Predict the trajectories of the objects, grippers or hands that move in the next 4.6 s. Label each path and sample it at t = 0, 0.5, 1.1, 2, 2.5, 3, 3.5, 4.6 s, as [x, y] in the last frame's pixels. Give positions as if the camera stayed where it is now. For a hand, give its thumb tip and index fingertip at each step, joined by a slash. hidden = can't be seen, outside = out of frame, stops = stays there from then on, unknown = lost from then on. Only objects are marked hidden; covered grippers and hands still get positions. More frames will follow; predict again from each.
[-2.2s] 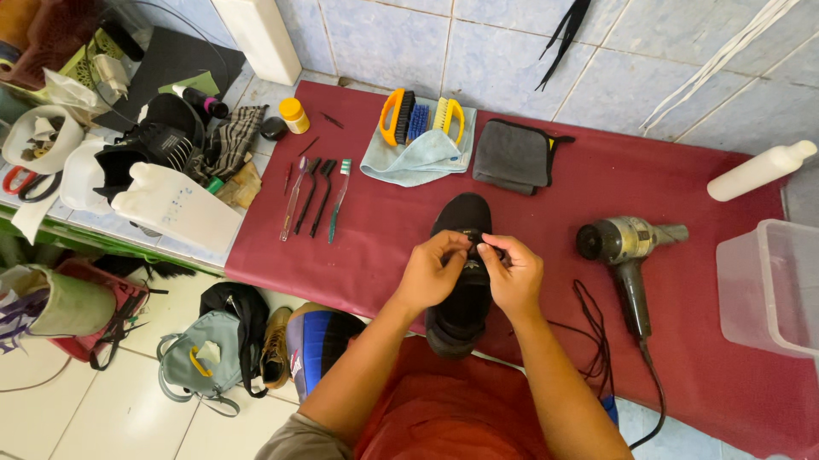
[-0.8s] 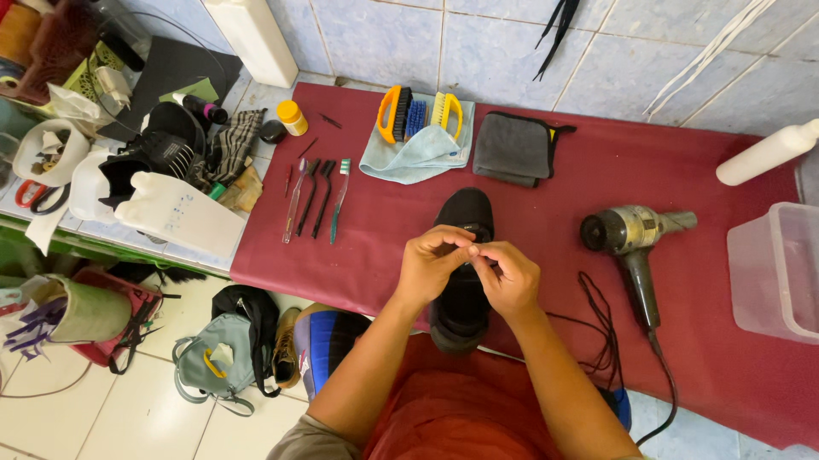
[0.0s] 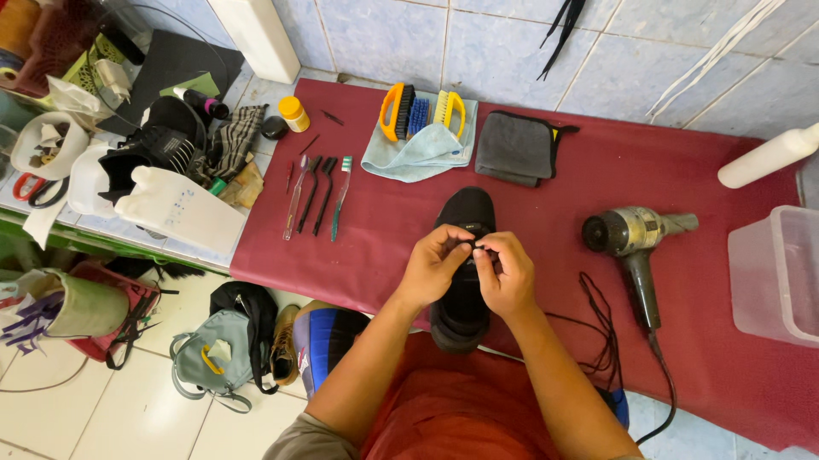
left hand: [469, 244]/[475, 233] [466, 244]/[467, 238] [465, 244]/[467, 241] [465, 248]/[470, 244] [464, 247]/[467, 250] [462, 250]/[465, 248] [466, 248]/[465, 242] [470, 244]/[453, 245]

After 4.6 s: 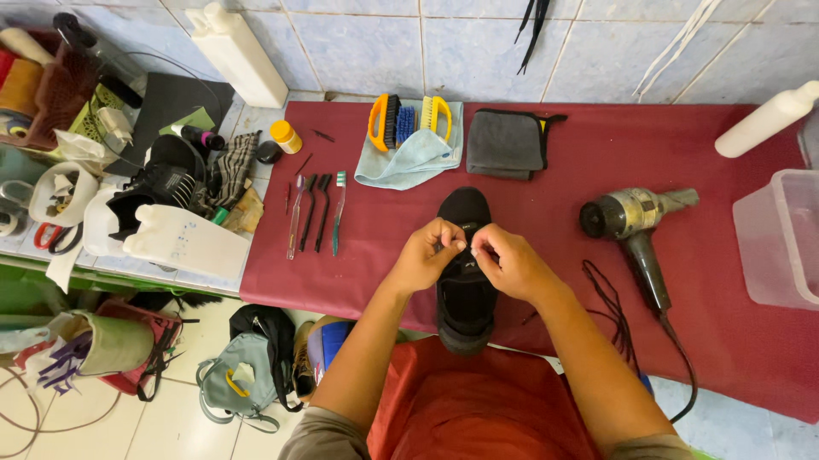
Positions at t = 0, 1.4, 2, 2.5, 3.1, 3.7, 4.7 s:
left hand: [463, 244]/[446, 247] [456, 247]/[459, 246] [452, 249]/[451, 246] [453, 251]/[450, 250] [451, 255]/[449, 255] [453, 253]/[449, 256] [445, 260]/[444, 254]
right hand: [477, 250]/[476, 248] [471, 246]/[471, 236] [478, 251]/[472, 241] [488, 256]/[483, 249] [494, 245]/[494, 245] [478, 254]/[478, 251] [498, 261]/[497, 261]

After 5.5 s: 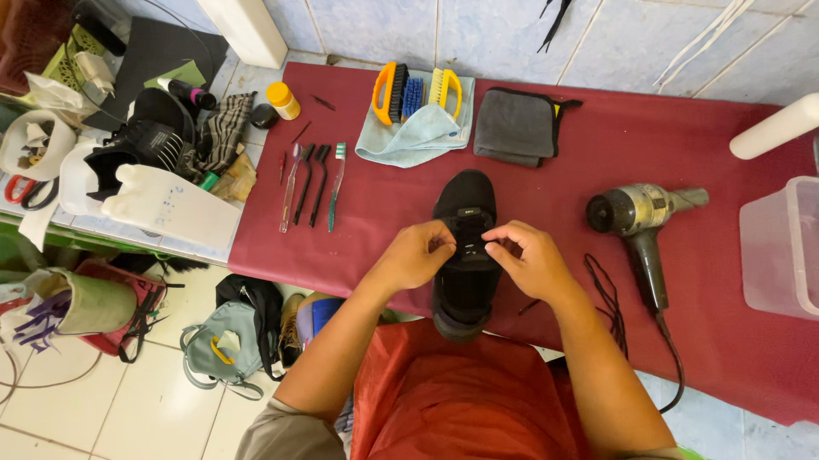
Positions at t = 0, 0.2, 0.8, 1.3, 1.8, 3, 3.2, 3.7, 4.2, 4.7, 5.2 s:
black sneaker: [466, 256] [466, 255] [466, 255] [465, 253] [478, 270] [482, 275] [484, 275] [487, 276] [488, 278] [479, 269] [480, 268]
left hand: [451, 247]/[453, 246] [447, 239]/[449, 242] [445, 241]/[450, 244] [440, 281]/[423, 264] [435, 250]/[445, 246] [476, 259]/[474, 254] [476, 258]/[474, 257] [477, 256]/[473, 255] [473, 260]/[472, 258] [467, 276]/[462, 270] [453, 301]/[453, 279]
right hand: [488, 245]/[484, 239] [489, 246]/[488, 241] [496, 241]/[496, 240] [500, 282]/[504, 265] [473, 329]/[465, 321] [478, 240]/[479, 244] [477, 241]/[479, 247] [476, 238]/[478, 245] [477, 238]/[476, 245] [513, 229]/[502, 221] [517, 273]/[518, 260]

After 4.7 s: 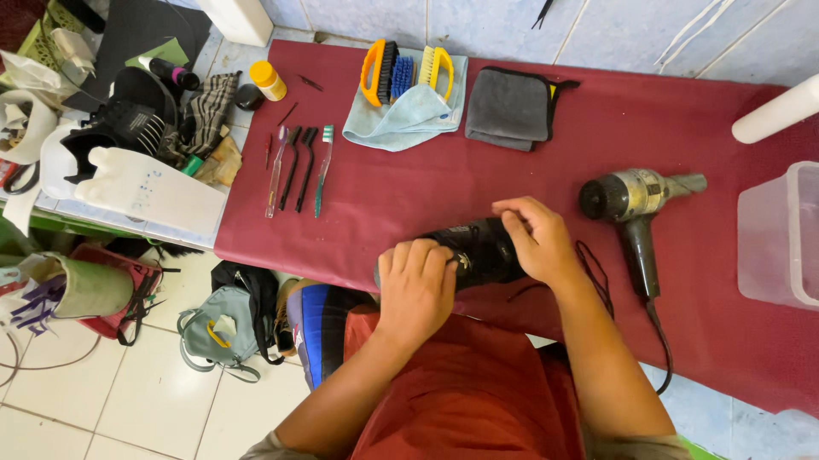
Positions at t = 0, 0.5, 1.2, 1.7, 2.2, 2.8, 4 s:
black sneaker: [467, 256] [466, 253] [451, 260] [465, 242] stops
worn metal heat gun: [635, 195] [635, 195] [632, 195] [633, 195] [641, 297] [587, 285] [582, 276]
left hand: [454, 263]/[448, 256] [440, 288]/[441, 266] [462, 207]/[416, 226] [437, 159]/[465, 214] [434, 160]/[471, 211] [413, 151]/[452, 183] [420, 211]/[427, 192]
right hand: [504, 214]/[492, 206] [507, 260]/[508, 247] [613, 234]/[656, 238] [619, 234]/[651, 242] [611, 357]/[603, 339] [561, 342]/[558, 352] [558, 331]/[562, 348]

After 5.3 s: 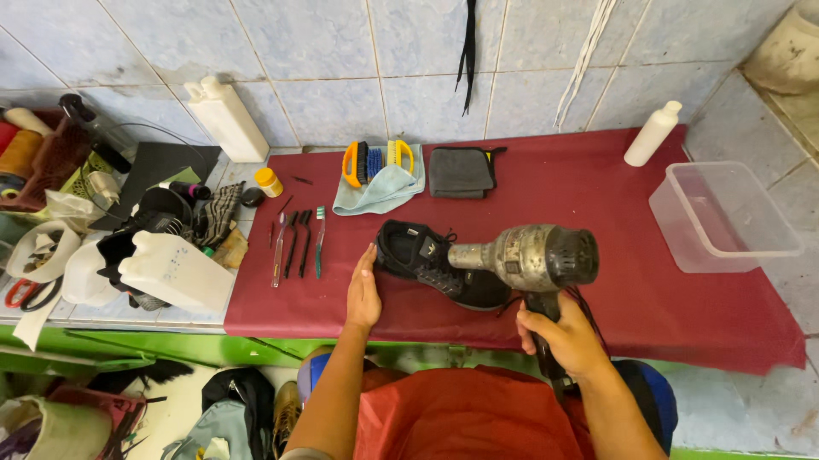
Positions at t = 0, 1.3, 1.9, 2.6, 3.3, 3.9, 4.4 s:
worn metal heat gun: [530, 258] [528, 274] [525, 272] [522, 269] stops
right hand: [519, 311]/[523, 316] [515, 319]/[517, 335] [511, 317]/[515, 331] [508, 314]/[513, 327] [506, 319]/[513, 334] [507, 317]/[511, 332] [507, 320]/[516, 338]

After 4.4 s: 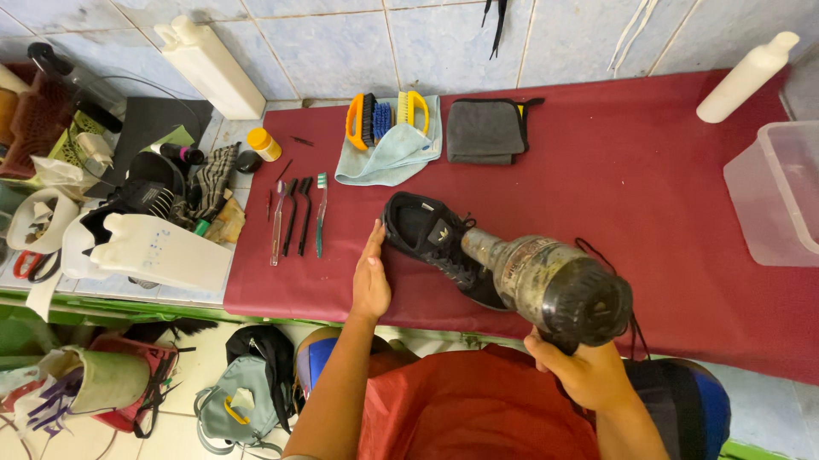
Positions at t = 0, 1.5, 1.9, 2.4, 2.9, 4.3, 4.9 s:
worn metal heat gun: [546, 280] [554, 277] [554, 279] [555, 279] [556, 280] [583, 284] [577, 276]
right hand: [528, 337]/[539, 361] [537, 330]/[536, 341] [536, 332]/[537, 352] [538, 335]/[540, 358] [536, 336]/[541, 357] [559, 340]/[564, 357] [552, 332]/[557, 355]

